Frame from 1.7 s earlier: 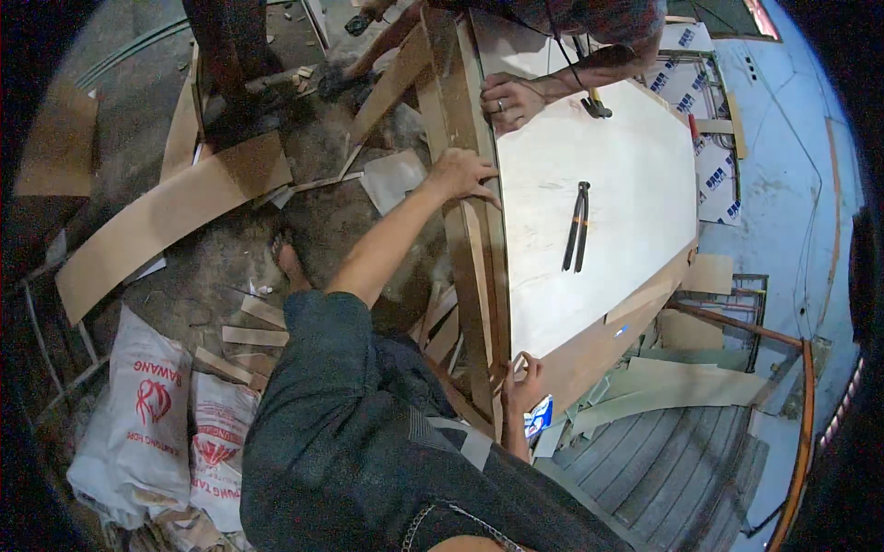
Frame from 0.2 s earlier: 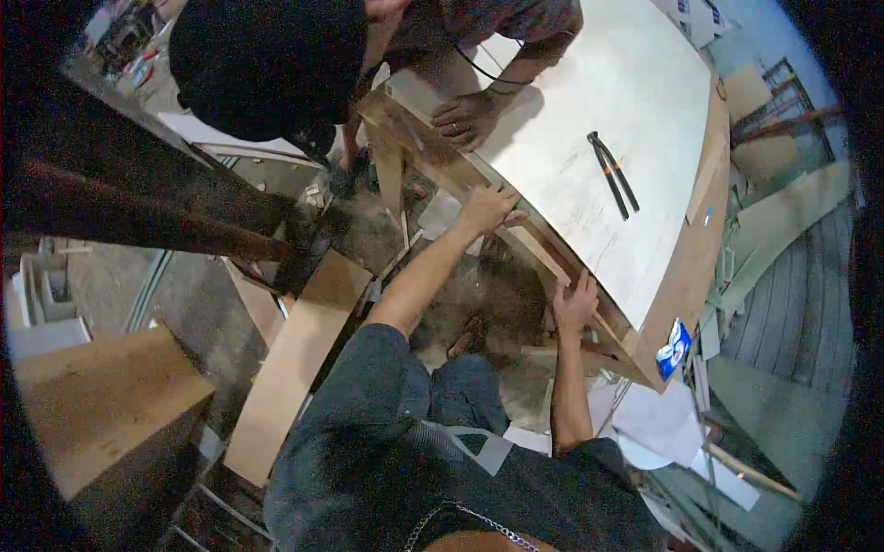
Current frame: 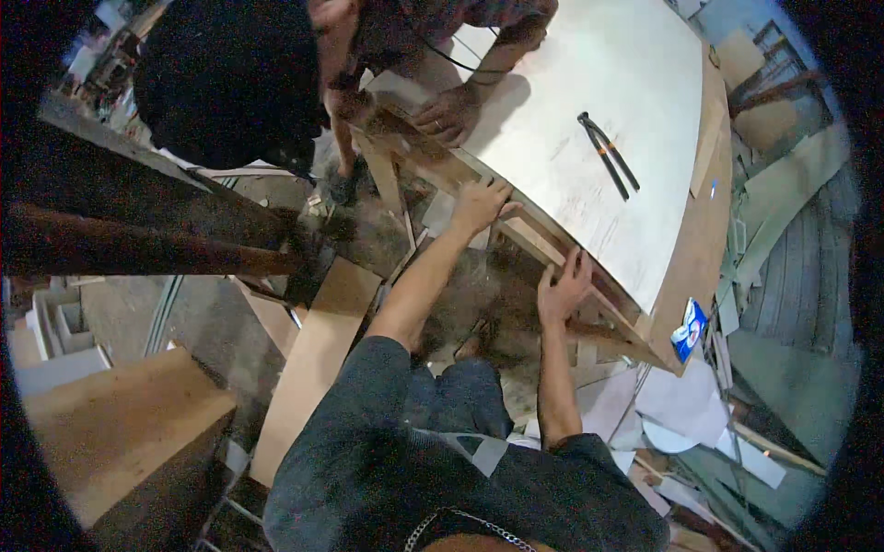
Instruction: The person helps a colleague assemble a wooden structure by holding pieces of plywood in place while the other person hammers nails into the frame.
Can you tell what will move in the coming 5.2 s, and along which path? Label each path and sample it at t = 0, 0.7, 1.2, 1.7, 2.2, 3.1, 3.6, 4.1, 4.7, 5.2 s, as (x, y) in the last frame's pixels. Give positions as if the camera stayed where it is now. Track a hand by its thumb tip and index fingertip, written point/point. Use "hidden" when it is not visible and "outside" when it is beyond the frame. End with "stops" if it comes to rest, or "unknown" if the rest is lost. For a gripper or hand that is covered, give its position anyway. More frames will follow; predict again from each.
left hand: (522, 204)/(507, 184) (516, 199)/(505, 180) (516, 199)/(506, 181) (515, 201)/(503, 185) (510, 198)/(501, 179) (484, 214)/(481, 207) (496, 193)/(475, 186) (522, 201)/(515, 208) stops
right hand: (553, 260)/(579, 245) (530, 242)/(558, 222) (535, 245)/(558, 222) (535, 244)/(557, 221) (529, 245)/(550, 217) (524, 261)/(544, 228) (520, 256)/(543, 223) (523, 254)/(548, 220) (519, 276)/(543, 248) (546, 250)/(559, 225)

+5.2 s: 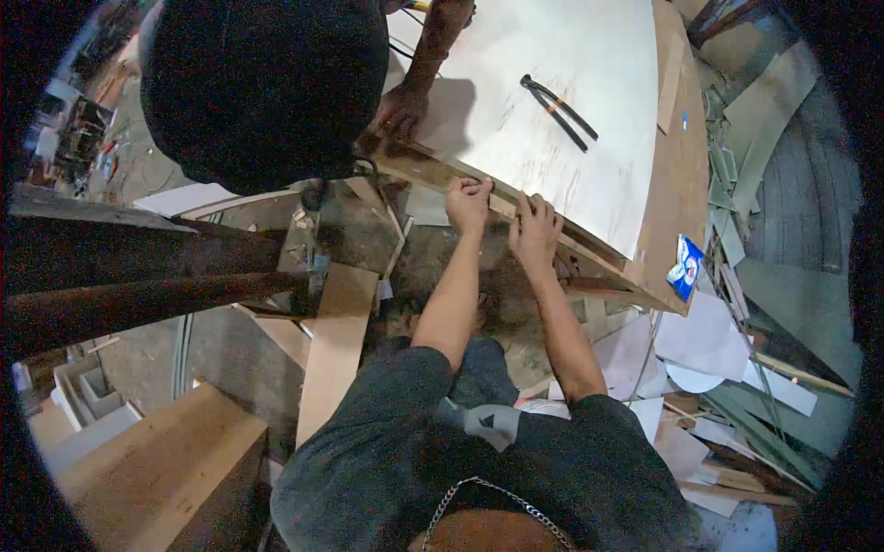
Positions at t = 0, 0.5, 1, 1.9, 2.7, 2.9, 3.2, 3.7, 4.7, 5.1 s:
right hand: (524, 218)/(531, 192) (526, 234)/(543, 205) (524, 235)/(547, 208) (525, 236)/(543, 207) (532, 233)/(543, 208) stops

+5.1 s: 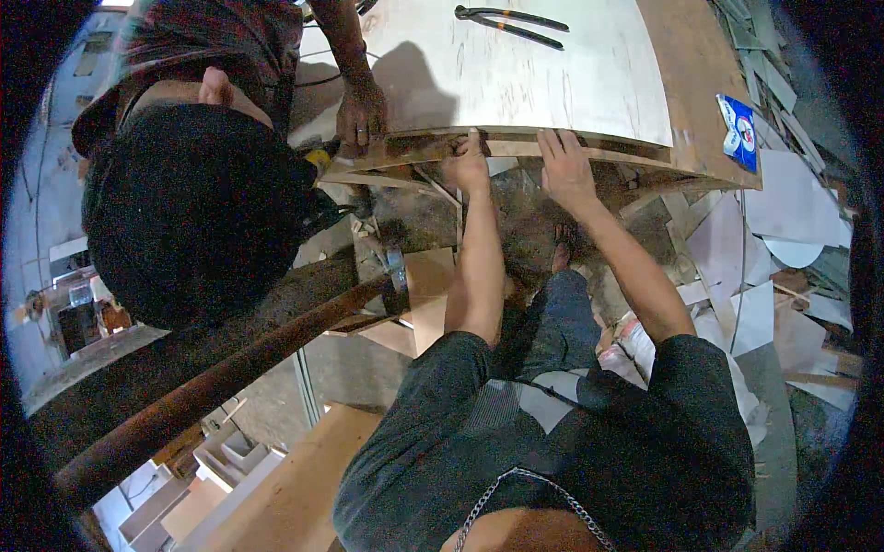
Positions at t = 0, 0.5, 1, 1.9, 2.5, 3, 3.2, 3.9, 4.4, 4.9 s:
long thin wooden edge strip: (493, 132) (490, 133) (492, 132) (494, 132) (493, 131) (493, 130) (497, 134) (489, 127) (481, 118) (487, 117)
left hand: (478, 125)/(461, 134) (471, 125)/(460, 139) (472, 126)/(462, 137) (478, 125)/(467, 134) (477, 124)/(462, 131) (476, 124)/(469, 136) (477, 126)/(470, 139) (487, 124)/(477, 134) (495, 112)/(487, 126) (499, 113)/(491, 126)
right hand: (550, 159)/(545, 128) (547, 162)/(544, 127) (548, 164)/(545, 128) (550, 163)/(545, 127) (550, 163)/(546, 127) (550, 163)/(546, 126) (553, 162)/(546, 130) (558, 161)/(549, 125) (568, 158)/(554, 118) (570, 155)/(556, 118)

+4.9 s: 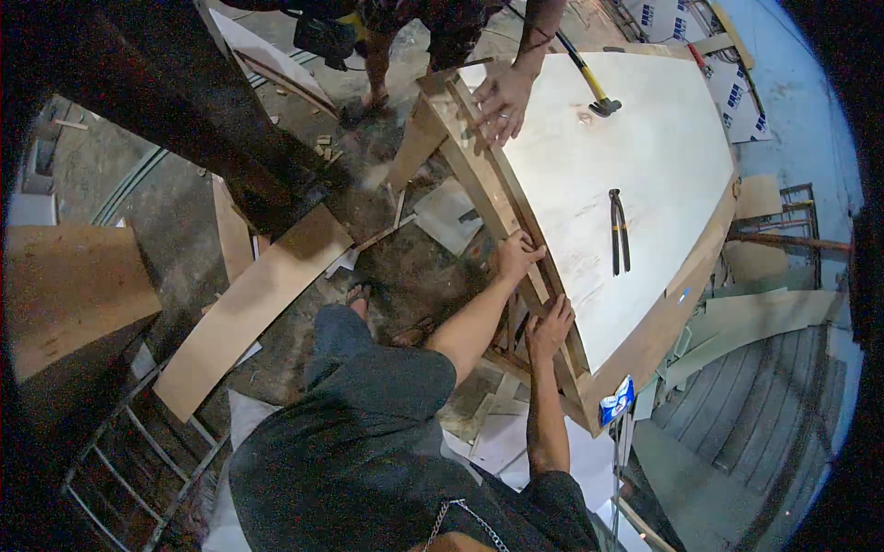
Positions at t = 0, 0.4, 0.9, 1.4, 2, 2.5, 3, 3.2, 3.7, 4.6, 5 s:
left hand: (544, 247)/(528, 243) (546, 246)/(528, 243) (543, 245)/(527, 240) (545, 239)/(527, 237) (523, 234)/(509, 233) (522, 234)/(511, 234) (529, 235)/(513, 236) (524, 225)/(509, 228) (517, 217)/(502, 221) (524, 227)/(511, 227) (524, 228)/(510, 228)
right hand: (539, 313)/(563, 290) (539, 312)/(565, 291) (539, 312)/(563, 291) (537, 307)/(562, 285) (524, 316)/(551, 285) (528, 322)/(560, 299) (530, 329)/(565, 318) (534, 331)/(569, 325) (538, 337)/(567, 329) (540, 344)/(568, 331) (541, 345)/(569, 330)

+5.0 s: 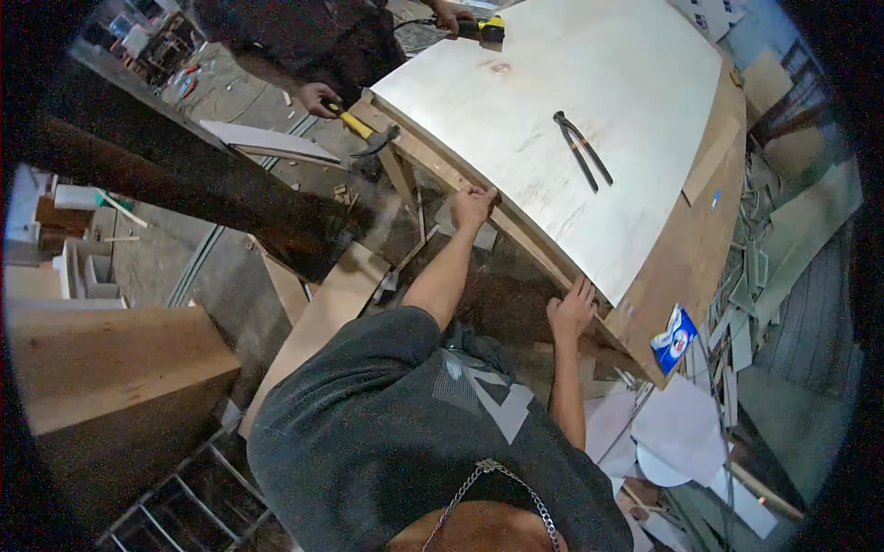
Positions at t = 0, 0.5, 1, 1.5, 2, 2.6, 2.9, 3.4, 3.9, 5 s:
long thin wooden edge strip: (503, 203) (510, 203) (515, 201) (528, 200) (528, 195) (487, 193) stops
left hand: (495, 188)/(483, 194) (503, 190)/(490, 194) (507, 189)/(494, 194) (522, 194)/(508, 199) (524, 195)/(508, 200) (496, 190)/(484, 195) stops
right hand: (559, 297)/(585, 273) (564, 300)/(589, 275) (570, 301)/(593, 272) (581, 313)/(603, 280) (580, 313)/(604, 276) (553, 301)/(583, 273) (554, 305)/(580, 277) (553, 295)/(579, 269) stops

